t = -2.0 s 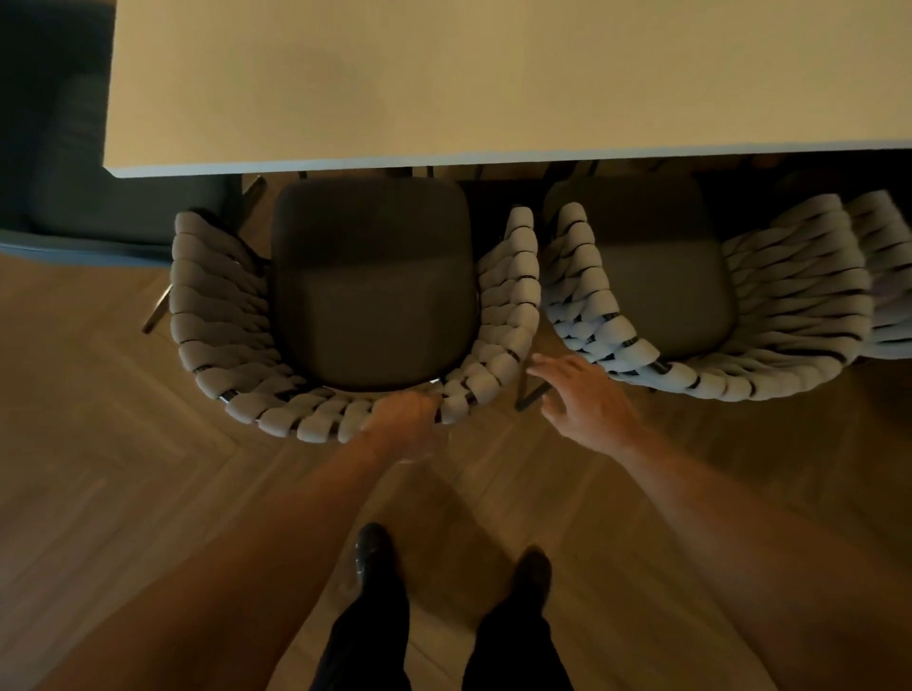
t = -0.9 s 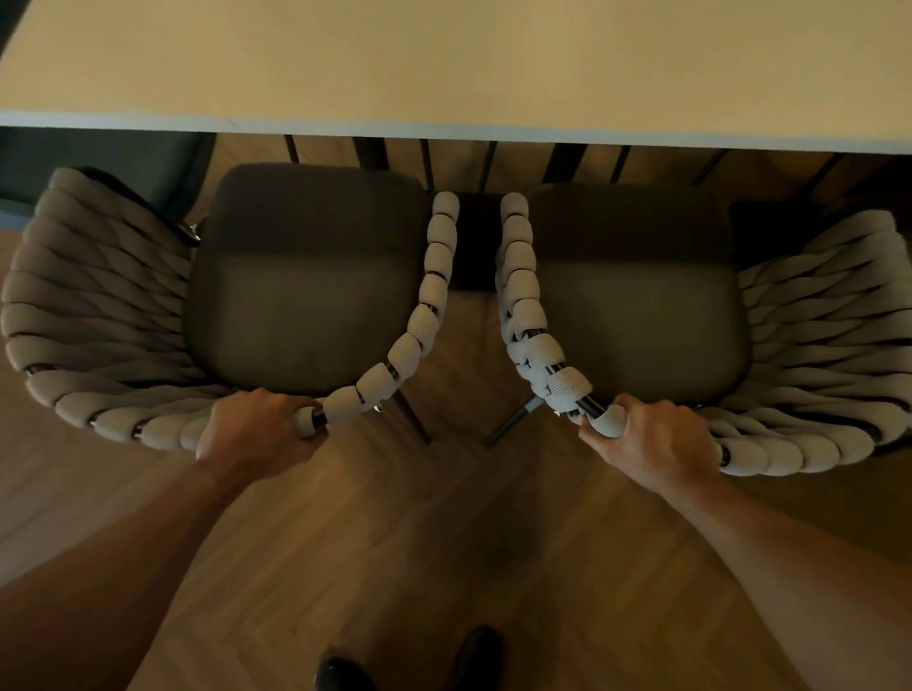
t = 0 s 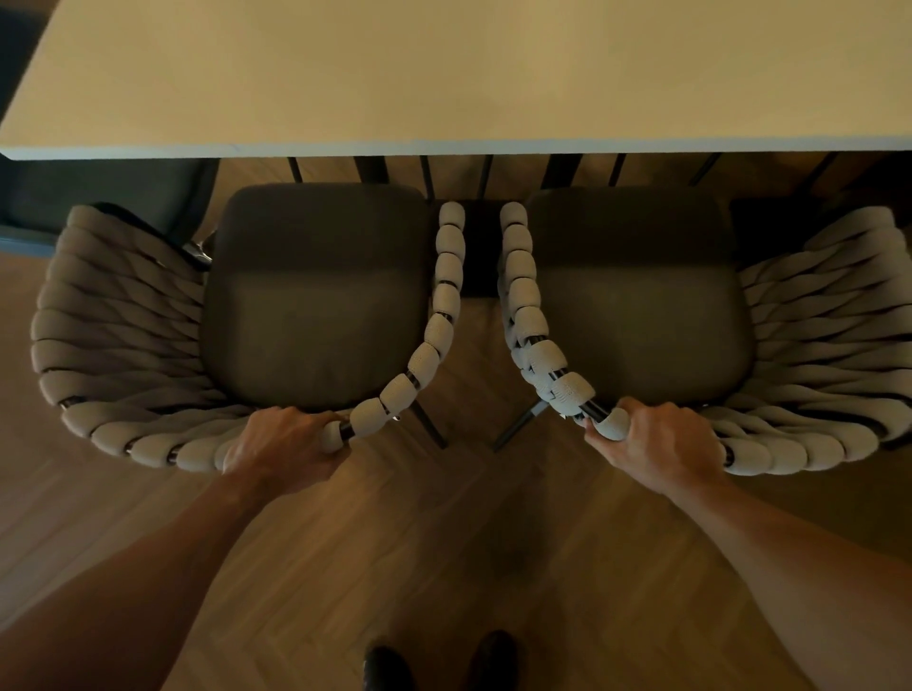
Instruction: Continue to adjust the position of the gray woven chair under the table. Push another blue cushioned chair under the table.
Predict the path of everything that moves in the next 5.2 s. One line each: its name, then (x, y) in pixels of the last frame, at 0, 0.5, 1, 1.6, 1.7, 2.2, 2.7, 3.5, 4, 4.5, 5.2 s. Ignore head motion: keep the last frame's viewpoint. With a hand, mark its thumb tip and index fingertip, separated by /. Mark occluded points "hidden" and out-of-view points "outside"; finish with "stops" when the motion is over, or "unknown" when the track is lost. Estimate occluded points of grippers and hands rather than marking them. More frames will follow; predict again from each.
gray woven chair with gray seat: (275, 321) (276, 316) (266, 316) (324, 315) stops
gray woven chair with gray seat: (684, 321) (681, 319) (711, 328) (704, 318) (684, 317) (650, 318) (634, 318) (606, 317) (595, 314) (627, 294) (627, 294)
gray woven chair with gray seat: (898, 276) (898, 276) (898, 276) outside outside outside outside outside outside (861, 302) (861, 302)
left hand: (348, 438)/(346, 416) (351, 438)/(342, 424) (445, 425)/(408, 368) outside/(862, 437) outside/(851, 431) (875, 437)/(821, 415) (885, 438)/(818, 423) (887, 438)/(821, 412) (889, 440)/(825, 424) outside/(844, 637) outside
right hand: (582, 428)/(623, 427) (581, 431)/(619, 424) (771, 479)/(784, 443) outside outside outside outside outside outside outside outside

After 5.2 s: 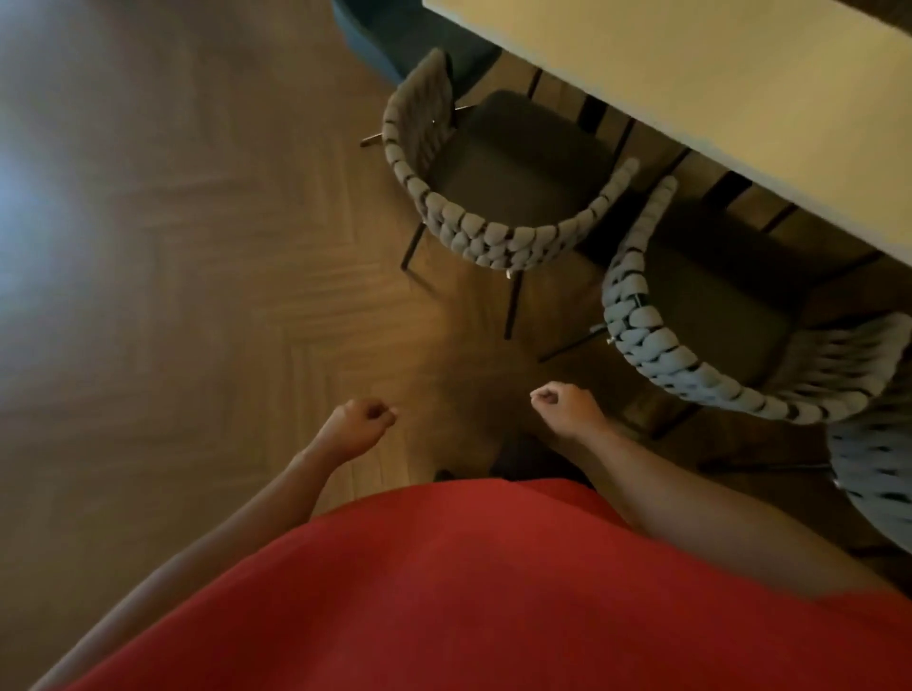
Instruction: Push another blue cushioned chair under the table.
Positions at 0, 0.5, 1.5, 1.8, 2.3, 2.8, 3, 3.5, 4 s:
blue cushioned chair: (406, 36) (406, 36) (406, 36) (406, 36) (406, 36) (406, 36) (431, 38) (426, 60) (409, 43)
left hand: (396, 413)/(390, 429) (321, 293)/(323, 306) (200, 69)/(207, 83) outside outside outside outside outside outside
right hand: (533, 399)/(531, 404) (456, 307)/(454, 316) (322, 85)/(321, 93) (293, 9)/(296, 18) outside outside outside outside outside

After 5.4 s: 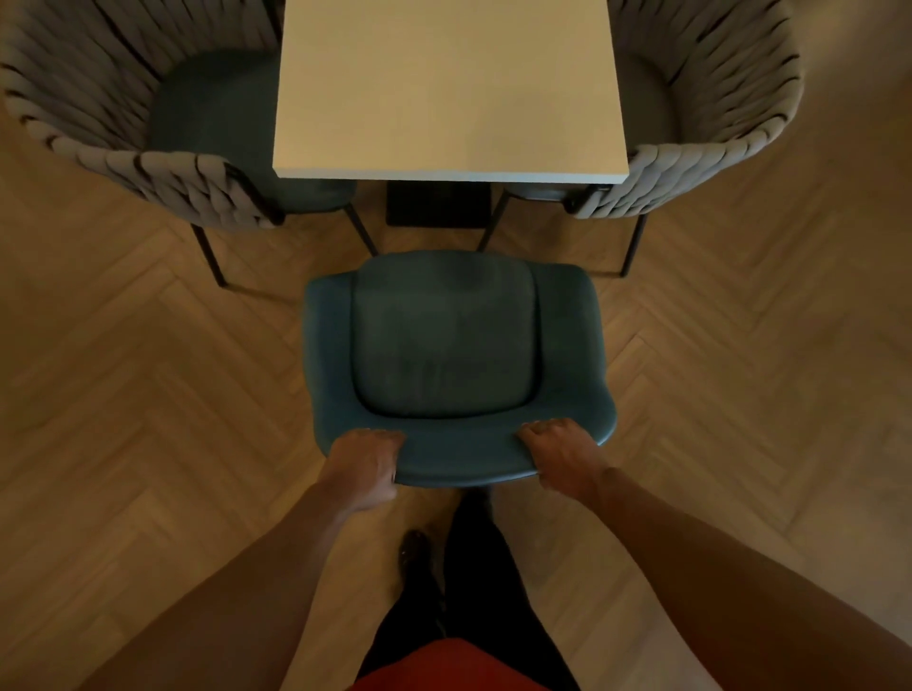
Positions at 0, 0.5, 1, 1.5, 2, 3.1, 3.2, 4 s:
blue cushioned chair: (456, 363) (452, 369) (451, 371) (450, 364) (456, 368) (456, 368) (455, 366) (433, 324)
left hand: (385, 480)/(396, 454) (335, 393)/(320, 421) (325, 407)/(322, 429) (345, 408)/(322, 417) (349, 410)/(332, 423) (339, 408)/(331, 425) (345, 416)/(330, 429) (335, 435)/(326, 427)
right hand: (536, 465)/(525, 442) (557, 412)/(581, 425) (568, 410)/(591, 409) (570, 396)/(599, 381) (576, 397)/(606, 385) (575, 403)/(600, 397) (571, 405)/(597, 396) (532, 434)/(530, 417)

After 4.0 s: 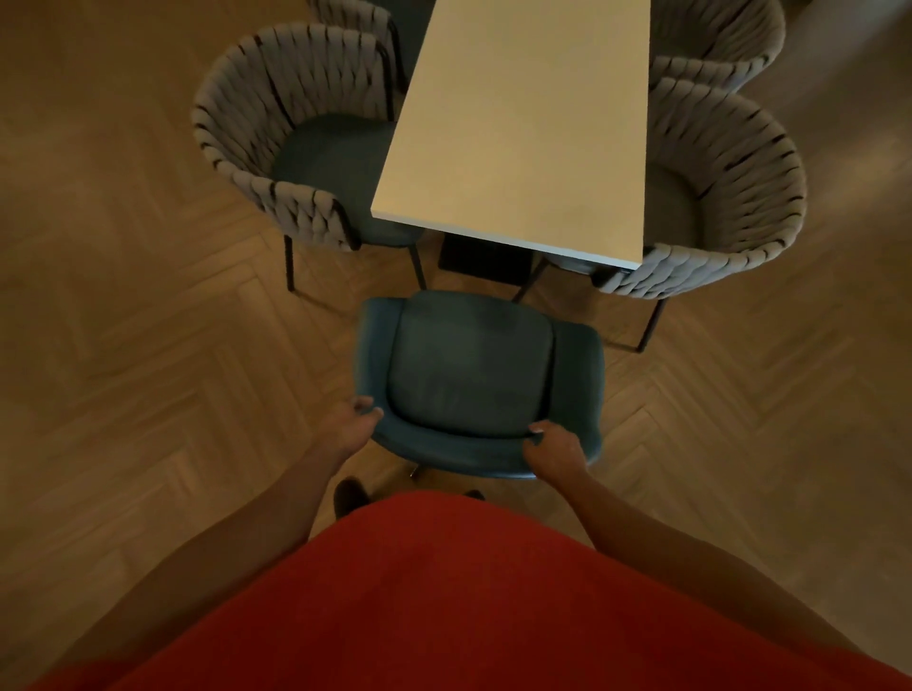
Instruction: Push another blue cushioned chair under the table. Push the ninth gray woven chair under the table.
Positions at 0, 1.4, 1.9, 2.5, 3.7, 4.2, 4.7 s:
gray woven chair with teal seat: (306, 150) (306, 150) (306, 150) (306, 150) (326, 121) (355, 126) (349, 113)
left hand: (380, 409)/(372, 404) (62, 252)/(77, 262) (75, 107)/(88, 126) (180, 19)/(179, 21) (348, 36)/(352, 33) (387, 49)/(389, 45) (290, 59)/(302, 76)
right hand: (528, 445)/(530, 435) (241, 289)/(237, 306) (212, 159)/(209, 168) (209, 145)/(216, 161) (307, 173)/(310, 196) (357, 180)/(361, 205) (272, 90)/(288, 148)

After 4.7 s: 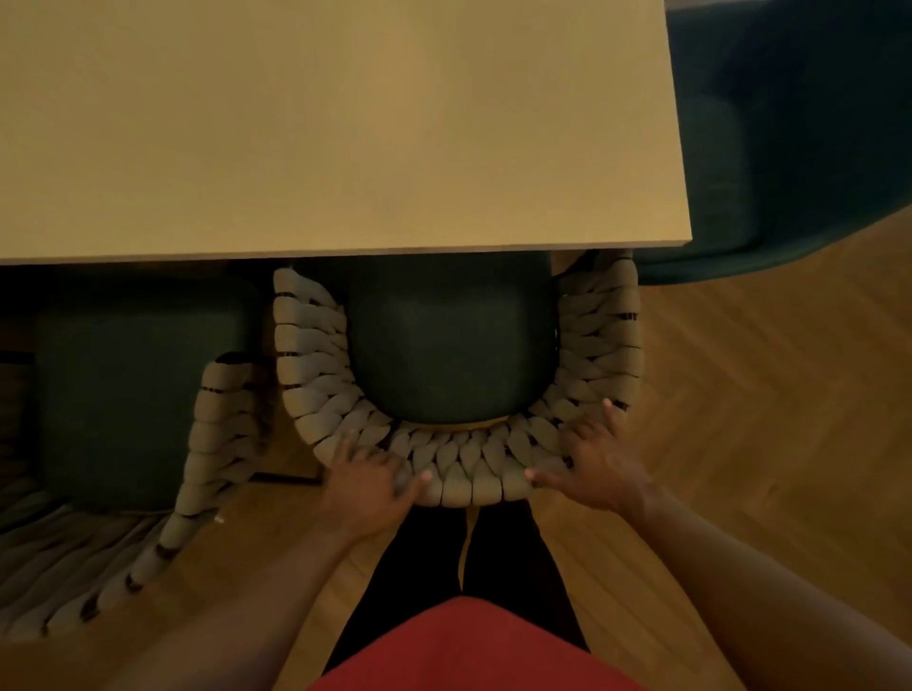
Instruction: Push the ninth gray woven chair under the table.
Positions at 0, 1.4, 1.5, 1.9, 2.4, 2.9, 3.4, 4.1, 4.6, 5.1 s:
gray woven chair with teal seat: (456, 370) (463, 415) (461, 424) (461, 424) (462, 426) (457, 451) (465, 414) (462, 400) (464, 399) (461, 387)
left hand: (432, 475)/(406, 472) (417, 557)/(419, 540) (418, 566)/(417, 551) (421, 563)/(428, 537) (414, 560)/(430, 537) (401, 555)/(402, 536) (324, 464)/(297, 461) (317, 469)/(290, 476) (324, 497)/(295, 478) (267, 575)/(266, 569)
right hand: (530, 467)/(558, 437) (550, 535)/(545, 511) (552, 540)/(547, 521) (551, 537)/(542, 513) (551, 543)/(538, 510) (570, 547)/(564, 552) (619, 438)/(651, 431) (621, 432)/(644, 432) (633, 457)/(654, 434) (506, 539)/(511, 512)

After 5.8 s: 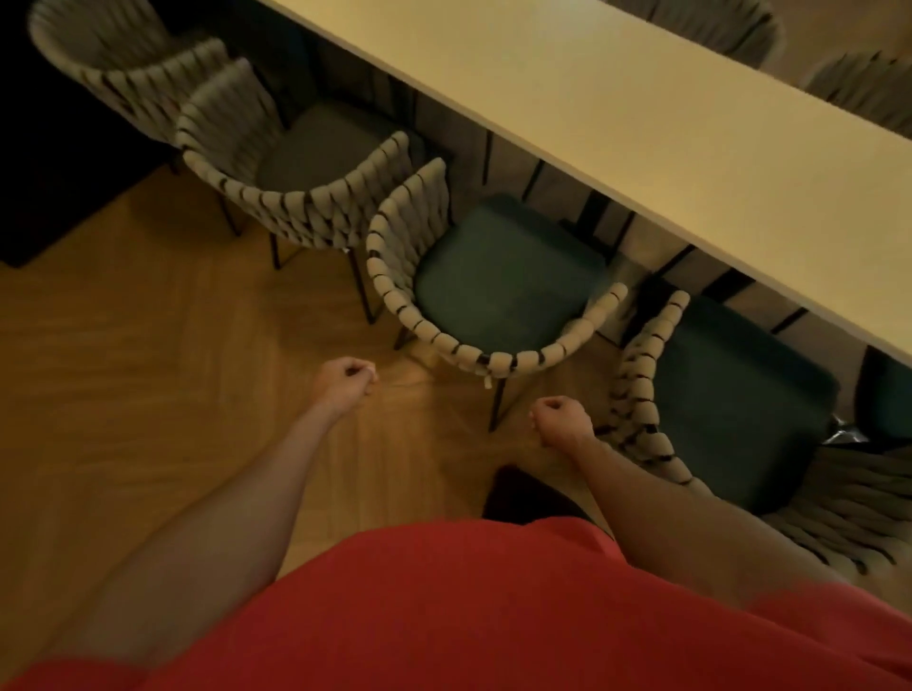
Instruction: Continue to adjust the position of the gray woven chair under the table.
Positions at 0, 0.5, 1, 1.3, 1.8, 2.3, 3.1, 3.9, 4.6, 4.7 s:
gray woven chair with teal seat: (492, 278) (494, 283) (496, 298) (490, 302) (488, 291) (501, 282) (510, 273) (500, 284) (497, 276) (495, 276)
left hand: (371, 370)/(378, 372) (369, 276)/(365, 271) (391, 214)/(380, 201) (420, 203)/(408, 195) (431, 182)/(424, 180) (447, 181)/(439, 167) (443, 269)/(460, 267) (411, 282)/(424, 286) (487, 349)/(486, 337) (513, 360)/(506, 350)
right hand: (536, 406)/(532, 410) (531, 335)/(567, 350) (559, 316)/(589, 339) (569, 316)/(591, 338) (603, 286)/(612, 300) (619, 274)/(643, 277) (525, 310)/(526, 313) (476, 342)/(485, 338) (583, 380)/(591, 366) (623, 403)/(632, 391)

